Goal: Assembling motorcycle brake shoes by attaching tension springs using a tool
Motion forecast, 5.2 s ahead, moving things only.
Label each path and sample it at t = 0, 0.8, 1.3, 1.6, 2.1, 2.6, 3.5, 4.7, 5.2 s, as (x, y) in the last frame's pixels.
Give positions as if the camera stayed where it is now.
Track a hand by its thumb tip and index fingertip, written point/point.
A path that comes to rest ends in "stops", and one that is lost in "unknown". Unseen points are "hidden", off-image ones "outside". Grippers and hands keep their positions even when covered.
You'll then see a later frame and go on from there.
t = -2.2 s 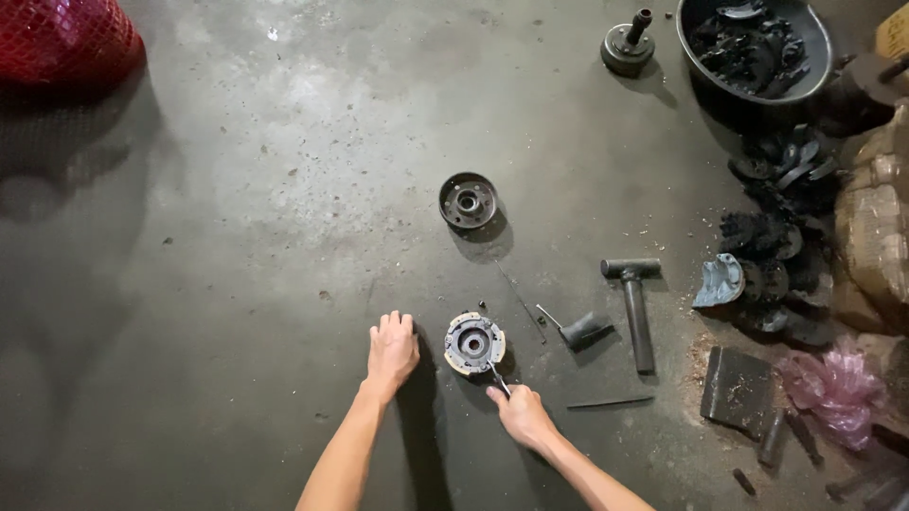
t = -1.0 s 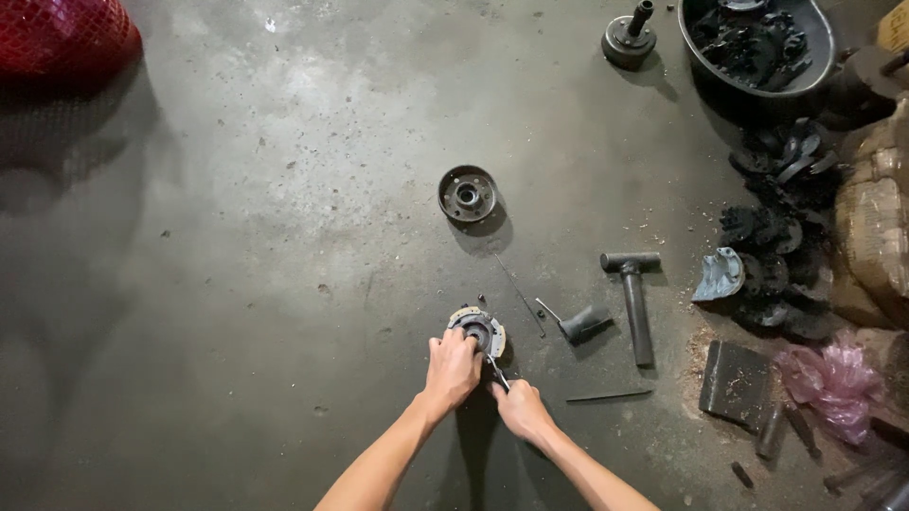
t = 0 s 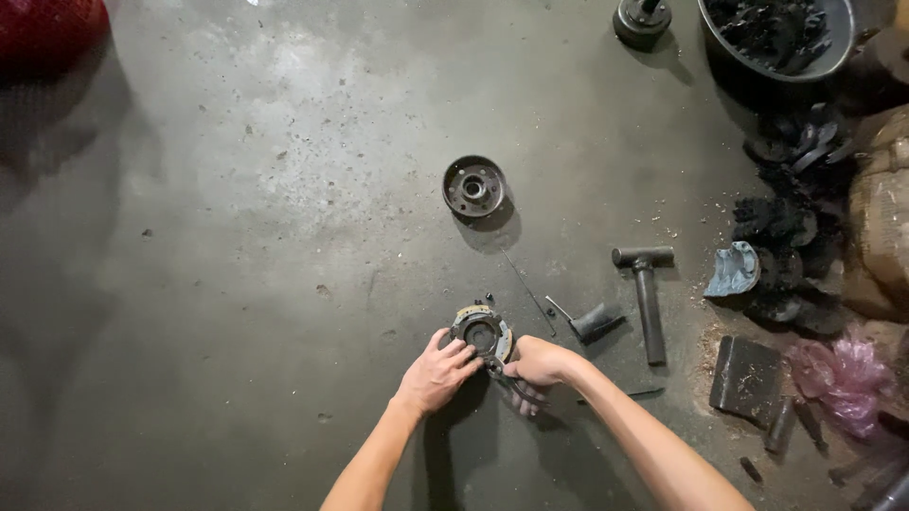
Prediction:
metal spring pliers: (508, 382) (502, 377) (505, 368) (501, 357) (533, 334) (498, 314) (499, 316) (520, 366) (503, 369)
left hand: (470, 367)/(477, 362) (467, 368)/(475, 363) (468, 366)/(470, 356) (429, 305)/(429, 295) (430, 289)/(432, 282) (467, 289)/(472, 280) (489, 305)/(488, 301) (451, 360)/(481, 312) (470, 366)/(470, 309)
right hand: (509, 369)/(518, 389) (499, 358)/(509, 362) (504, 362)/(510, 369) (501, 368)/(515, 377) (525, 350)/(523, 341) (500, 325)/(502, 354) (503, 319)/(502, 357) (523, 379)/(535, 399) (508, 386)/(520, 402)

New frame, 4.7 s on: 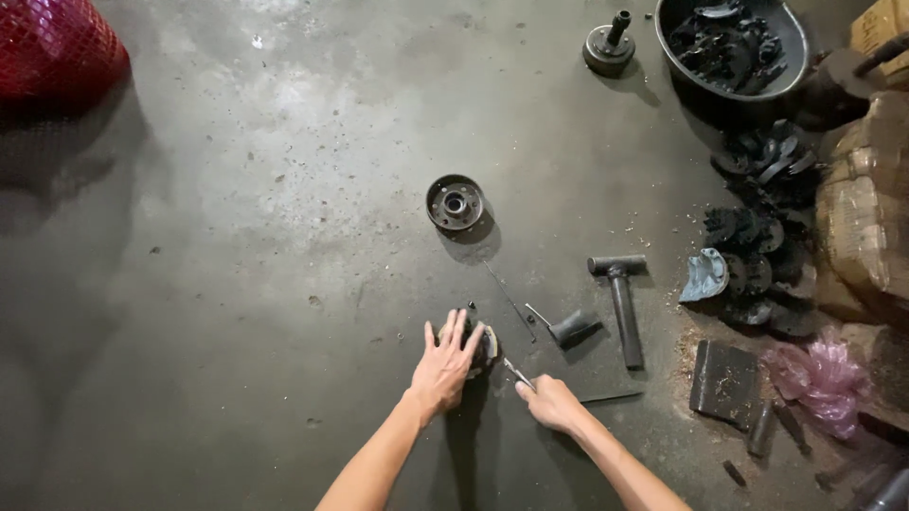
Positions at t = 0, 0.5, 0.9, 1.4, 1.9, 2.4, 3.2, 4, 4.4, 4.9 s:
metal spring pliers: (520, 376) (504, 382) (508, 384) (508, 387) (504, 385) (509, 387) (511, 389) (510, 389) (523, 407) (513, 399)
left hand: (451, 373)/(478, 324) (470, 377)/(467, 322) (477, 383)/(468, 321) (404, 350)/(392, 347) (421, 345)/(415, 341) (484, 358)/(487, 355) (490, 368)/(487, 362) (490, 380)/(492, 366) (472, 391)/(477, 380) (475, 393)/(484, 385)
right hand: (523, 389)/(537, 408) (509, 397)/(523, 413) (506, 395)/(518, 413) (504, 398)/(508, 419) (500, 397)/(507, 417) (503, 398)/(510, 417) (506, 400)/(509, 416) (504, 398)/(508, 409) (524, 401)/(528, 415) (504, 408)/(515, 412)

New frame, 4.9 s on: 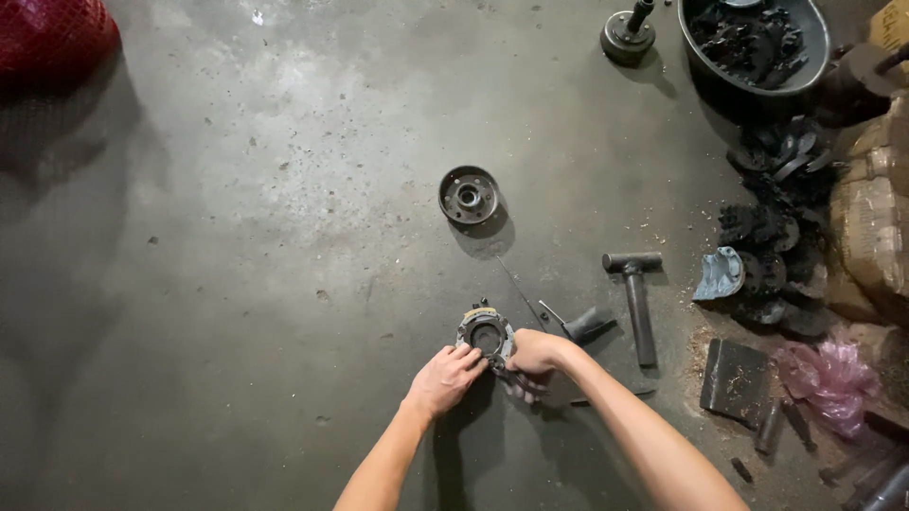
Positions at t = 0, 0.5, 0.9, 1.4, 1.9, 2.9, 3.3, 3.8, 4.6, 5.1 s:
round brake shoe assembly: (486, 338) (480, 342) (482, 338) (480, 339) (474, 341) (472, 335) (485, 340) (487, 338) (533, 340) (510, 251)
metal spring pliers: (511, 378) (506, 376) (508, 368) (512, 381) (505, 380) (500, 373) (504, 370) (501, 365) (557, 338) (676, 372)
dark stubby tool with metal pin: (588, 325) (588, 325) (588, 325) (588, 325) (588, 325) (588, 325) (588, 325) (588, 325) (585, 332) (695, 350)
left hand: (475, 371)/(483, 363) (471, 375)/(481, 366) (477, 372)/(485, 364) (471, 370)/(481, 364) (470, 374)/(479, 367) (468, 368)/(477, 360) (461, 366)/(468, 361) (457, 367)/(469, 352) (499, 356)/(467, 311) (448, 268)/(403, 217)
right hand: (503, 385)/(513, 390) (507, 367)/(512, 361) (507, 365)/(522, 361) (502, 377)/(517, 374) (500, 384)/(514, 376) (493, 368)/(508, 362) (506, 371)/(508, 372) (507, 381)/(517, 388) (583, 337)/(571, 312) (675, 352)/(721, 326)

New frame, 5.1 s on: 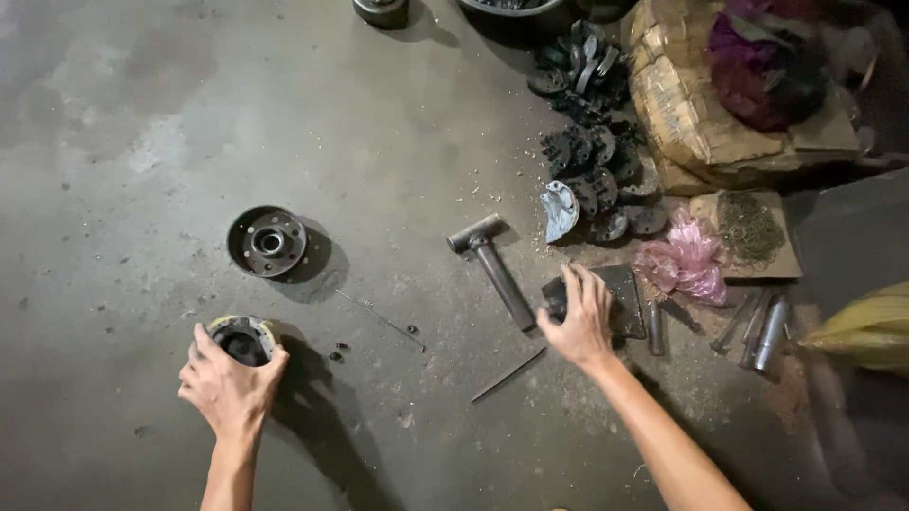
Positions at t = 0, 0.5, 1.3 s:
round brake shoe assembly: (241, 348) (293, 350) (293, 350)
metal spring pliers: (557, 319) (577, 331) (577, 331)
left hand: (281, 348)/(197, 328) (329, 366)/(326, 336) (368, 360)/(364, 350)
right hand: (540, 307)/(562, 265) (411, 347)/(407, 340) (527, 383)/(521, 375)

